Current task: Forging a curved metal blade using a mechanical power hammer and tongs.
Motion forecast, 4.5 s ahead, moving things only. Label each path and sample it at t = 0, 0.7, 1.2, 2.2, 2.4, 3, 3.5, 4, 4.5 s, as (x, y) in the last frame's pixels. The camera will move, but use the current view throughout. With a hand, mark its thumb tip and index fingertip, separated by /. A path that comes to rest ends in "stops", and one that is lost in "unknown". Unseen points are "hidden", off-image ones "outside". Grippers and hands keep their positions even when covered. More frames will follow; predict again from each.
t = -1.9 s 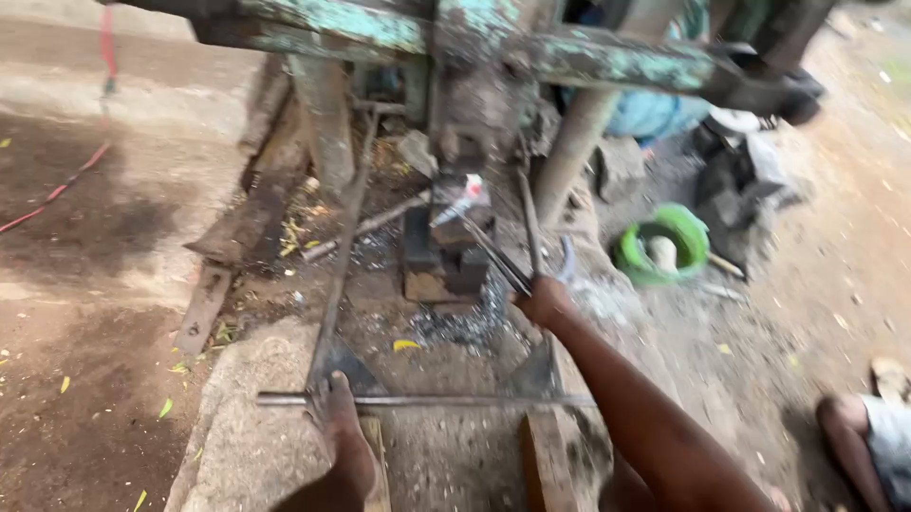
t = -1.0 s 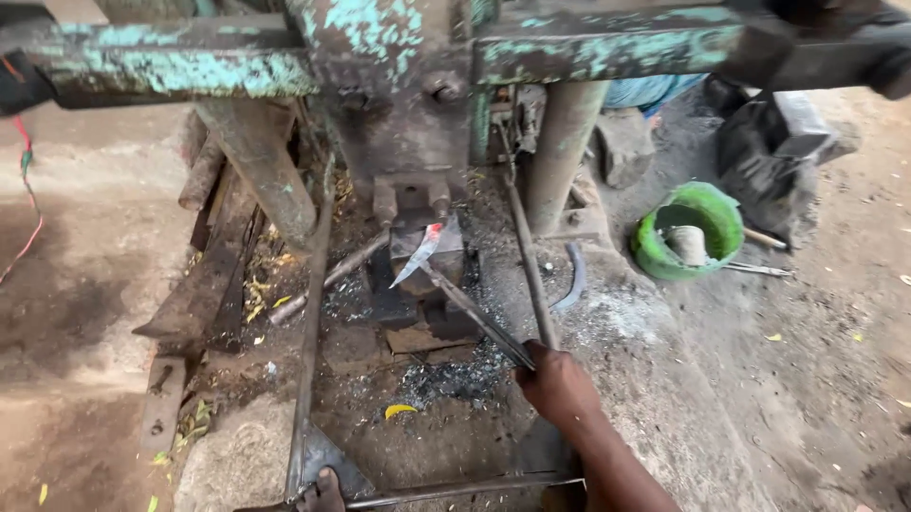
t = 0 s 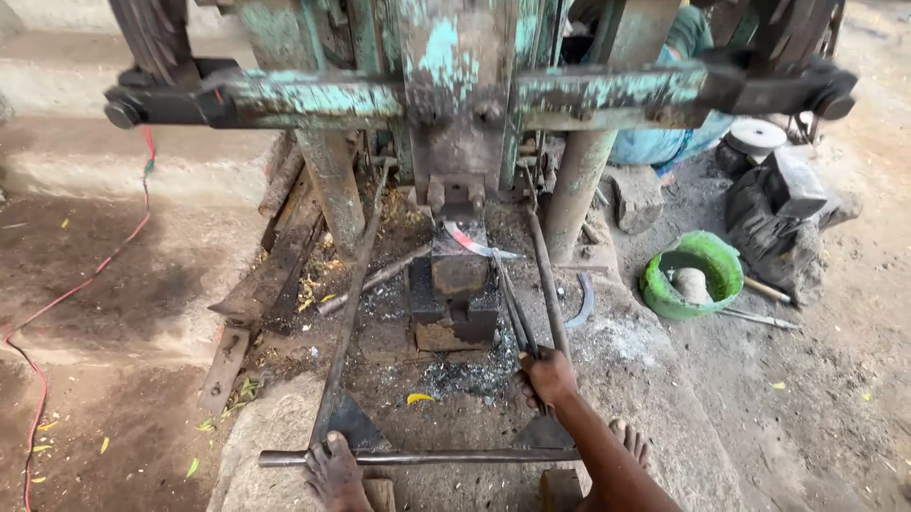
long metal tongs: (518, 319) (525, 312) (516, 313) (523, 321) (519, 315) (517, 316) (508, 301) (514, 310) (517, 308)
left hand: (339, 442)/(330, 433) (341, 441)/(330, 460) (336, 431)/(323, 434) (534, 354)/(503, 340) (546, 346)/(536, 362) (538, 345)/(538, 357) (522, 327)/(527, 342) (527, 341)/(532, 354) (533, 337)/(540, 351)
right hand: (522, 356)/(520, 365) (530, 360)/(531, 365) (519, 347)/(519, 351) (529, 360)/(524, 360) (528, 361)/(524, 367) (523, 355)/(517, 356) (511, 339)/(509, 333) (515, 351)/(514, 347) (523, 348)/(518, 348)

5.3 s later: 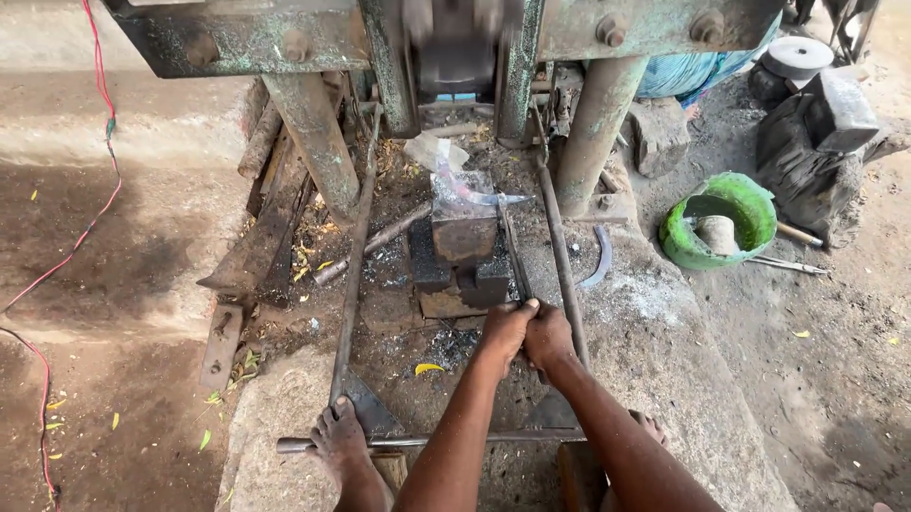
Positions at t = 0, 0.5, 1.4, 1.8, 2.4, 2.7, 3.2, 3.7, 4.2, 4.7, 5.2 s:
long metal tongs: (518, 270) (534, 286) (573, 301) (565, 304) (554, 285) (549, 276) (533, 271) (525, 267) (533, 269) (543, 285) (553, 298)
curved metal sickle blade: (465, 193) (472, 212) (480, 222) (462, 229) (461, 207) (461, 197) (454, 196) (453, 193) (460, 204) (455, 212) (457, 228)
left hand: (534, 304)/(539, 315) (553, 319)/(560, 329) (609, 340)/(615, 349) (630, 372)/(624, 379) (345, 405)/(337, 384) (484, 331)/(474, 329) (560, 302)/(562, 322) (547, 295)/(550, 314) (561, 302)/(565, 318) (576, 311)/(583, 328) (593, 324)/(599, 342)
right hand: (526, 312)/(523, 311) (541, 329)/(539, 329) (592, 357)/(589, 357) (628, 394)/(621, 393) (479, 307)/(477, 288) (554, 322)/(561, 309) (543, 319)/(542, 329) (534, 311)/(531, 323) (545, 320)/(545, 332) (561, 332)/(562, 341) (577, 348)/(579, 360)

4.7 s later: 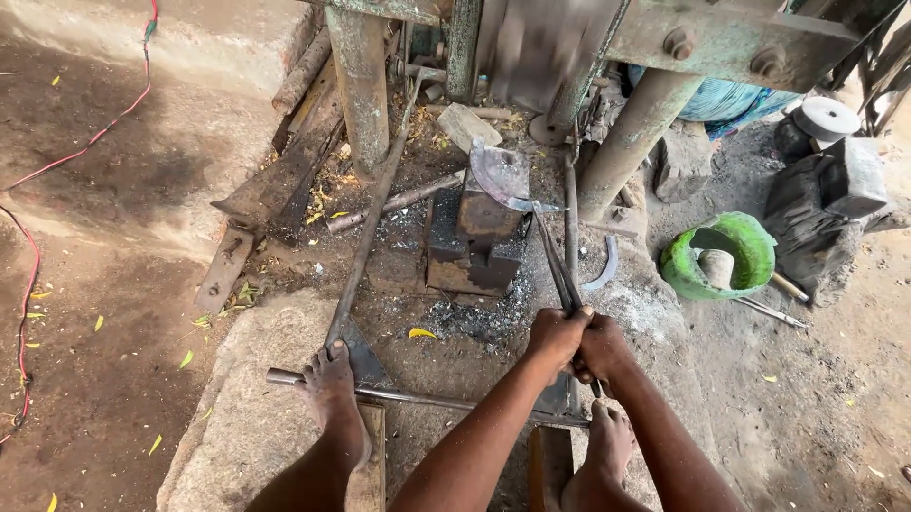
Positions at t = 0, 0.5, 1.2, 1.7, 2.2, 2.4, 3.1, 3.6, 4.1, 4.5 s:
long metal tongs: (561, 279) (569, 293) (576, 304) (560, 269) (542, 255) (540, 249) (540, 254) (544, 265) (561, 273) (582, 286)
curved metal sickle blade: (491, 191) (490, 207) (502, 211) (509, 188) (496, 167) (500, 171) (513, 179) (499, 182) (505, 186) (516, 196)
left hand: (589, 309)/(590, 328) (602, 325)/(604, 344) (607, 339)/(603, 358) (583, 306)/(582, 325) (559, 288)/(556, 309) (551, 283)/(548, 304) (545, 293)/(542, 304) (556, 298)/(551, 311) (586, 305)/(584, 325) (611, 319)/(609, 339)
right hand: (570, 327)/(568, 336) (583, 345)/(581, 357) (585, 357)/(585, 370) (563, 321)/(560, 333) (538, 301)/(532, 309) (531, 297)/(527, 305) (527, 301)/(526, 311) (530, 307)/(529, 320) (564, 317)/(563, 336) (591, 334)/(589, 351)

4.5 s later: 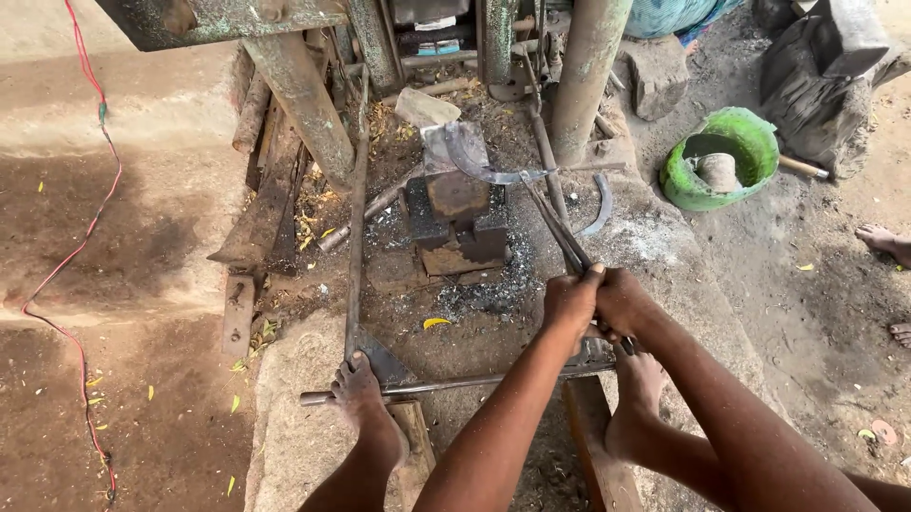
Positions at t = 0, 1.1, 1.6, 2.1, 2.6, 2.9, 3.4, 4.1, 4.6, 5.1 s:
long metal tongs: (564, 239) (542, 238) (529, 228) (519, 222) (529, 226) (536, 229) (550, 233) (571, 253) (545, 232) (513, 214)
curved metal sickle blade: (471, 166) (449, 167) (451, 165) (436, 153) (434, 163) (439, 167) (443, 174) (459, 180) (454, 159) (437, 137)
left hand: (599, 265)/(604, 286) (576, 260)/(583, 280) (559, 252)/(565, 270) (547, 249)/(551, 269) (564, 251)/(572, 268) (572, 252)/(581, 271) (592, 253)/(600, 270) (614, 277)/(622, 301) (585, 258)/(584, 280) (540, 240)/(542, 262)
right hand: (584, 286)/(588, 302) (562, 284)/(565, 299) (546, 275)/(550, 292) (530, 269)/(533, 284) (551, 276)/(556, 288) (559, 276)/(565, 288) (578, 279)/(580, 287) (598, 304)/(598, 317) (568, 284)/(571, 295) (530, 261)/(528, 277)

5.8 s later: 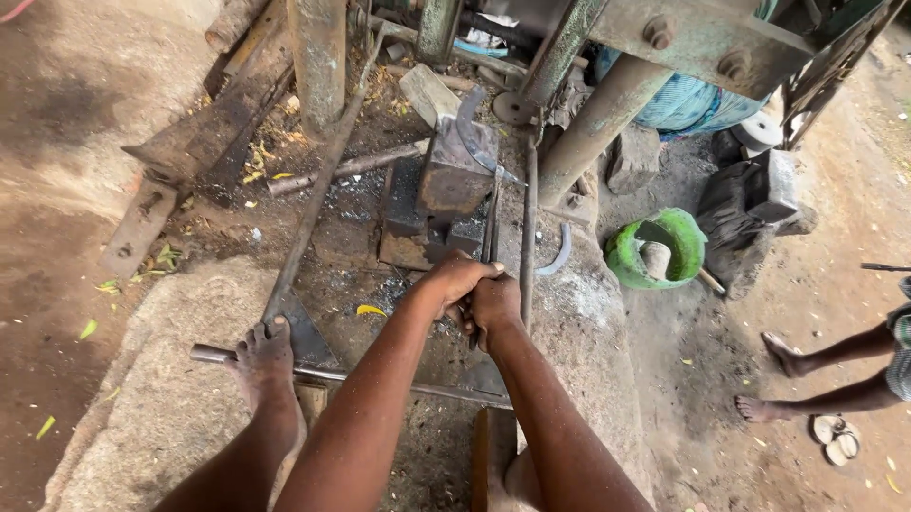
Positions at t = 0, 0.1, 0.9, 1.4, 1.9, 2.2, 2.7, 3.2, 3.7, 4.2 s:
long metal tongs: (492, 236) (489, 233) (507, 270) (538, 298) (546, 315) (544, 331) (532, 312) (523, 292) (513, 271) (519, 275)
curved metal sickle blade: (470, 141) (471, 141) (476, 182) (485, 192) (481, 202) (468, 218) (460, 202) (461, 186) (457, 170) (460, 186)
left hand: (500, 267)/(488, 286) (495, 267)/(482, 286) (521, 312)/(509, 333) (562, 337)/(557, 356) (584, 355)/(577, 371) (583, 374)/(580, 394) (569, 351)/(567, 371) (551, 329)/(552, 352) (536, 305)/(535, 328) (547, 313)/(547, 333)
right hand: (475, 277)/(468, 290) (473, 275)/(462, 289) (494, 320)/(487, 333) (539, 347)/(536, 367) (558, 376)/(555, 388) (561, 400)/(555, 404) (546, 379)/(542, 382) (532, 350)/(529, 361) (515, 323)/(513, 340) (528, 331)/(526, 343)

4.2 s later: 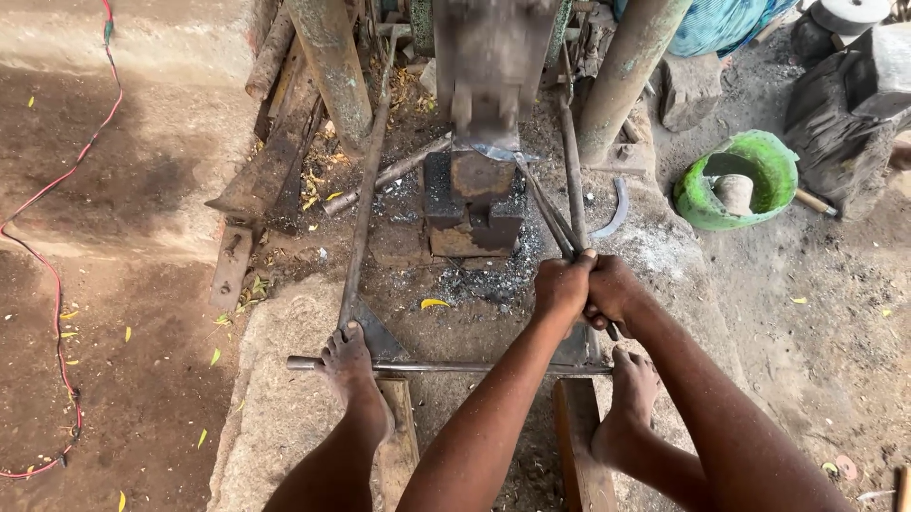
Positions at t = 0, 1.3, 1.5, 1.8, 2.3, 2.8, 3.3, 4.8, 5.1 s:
long metal tongs: (555, 222) (594, 259) (607, 263) (593, 254) (578, 234) (562, 218) (551, 212) (566, 231) (570, 238)
curved metal sickle blade: (480, 148) (480, 170) (505, 170) (491, 163) (484, 146) (472, 132) (475, 134) (475, 154) (467, 157)
left hand: (590, 254)/(595, 275) (641, 283)/(644, 308) (654, 295)/(653, 316) (638, 283)/(641, 309) (620, 261)/(623, 288) (594, 244)/(600, 269) (582, 239)/(584, 265) (609, 255)/(612, 278) (617, 262)/(624, 289)
right hand: (575, 276)/(575, 288) (626, 314)/(623, 326) (638, 324)/(634, 334) (621, 312)/(620, 323) (600, 289)/(601, 301) (576, 269)/(579, 282) (565, 264)/(569, 279) (588, 282)/(592, 292) (600, 291)/(602, 299)

